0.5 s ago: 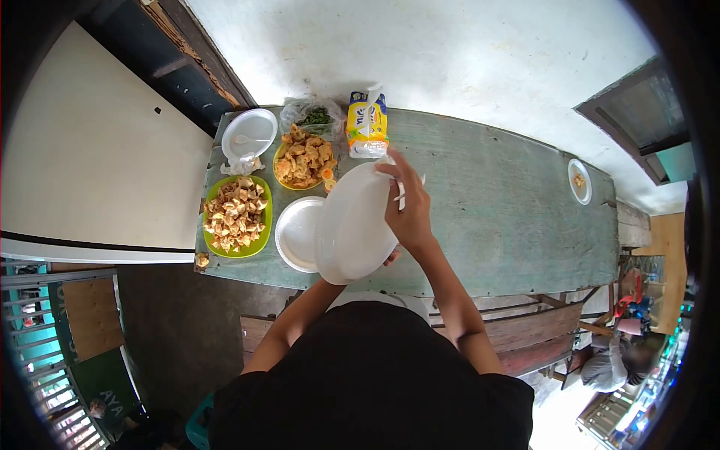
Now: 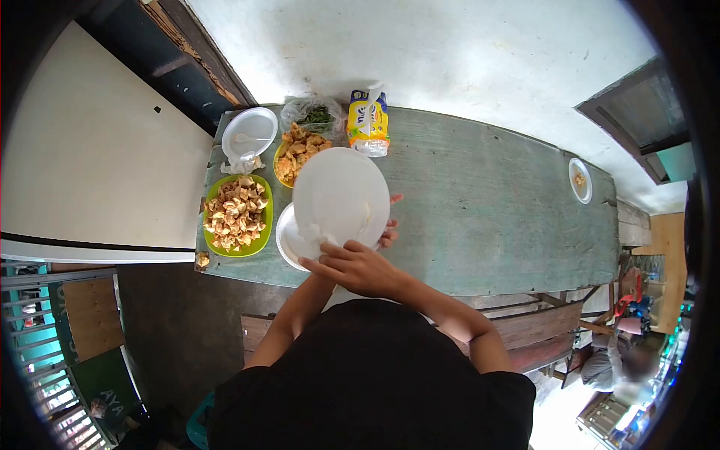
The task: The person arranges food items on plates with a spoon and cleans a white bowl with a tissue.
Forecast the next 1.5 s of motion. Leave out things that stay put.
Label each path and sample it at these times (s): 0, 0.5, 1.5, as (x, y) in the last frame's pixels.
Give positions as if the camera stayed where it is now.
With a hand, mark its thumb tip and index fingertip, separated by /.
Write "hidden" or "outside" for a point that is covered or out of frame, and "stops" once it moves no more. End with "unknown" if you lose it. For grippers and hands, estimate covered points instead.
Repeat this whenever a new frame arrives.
crumpled white tissue: (318, 241) (376, 235) (376, 228)
left hand: (363, 194)/(398, 199) (350, 187)/(384, 178) (359, 198)/(387, 191)
right hand: (337, 274)/(303, 260) (381, 244)/(377, 218) (376, 244)/(366, 220)

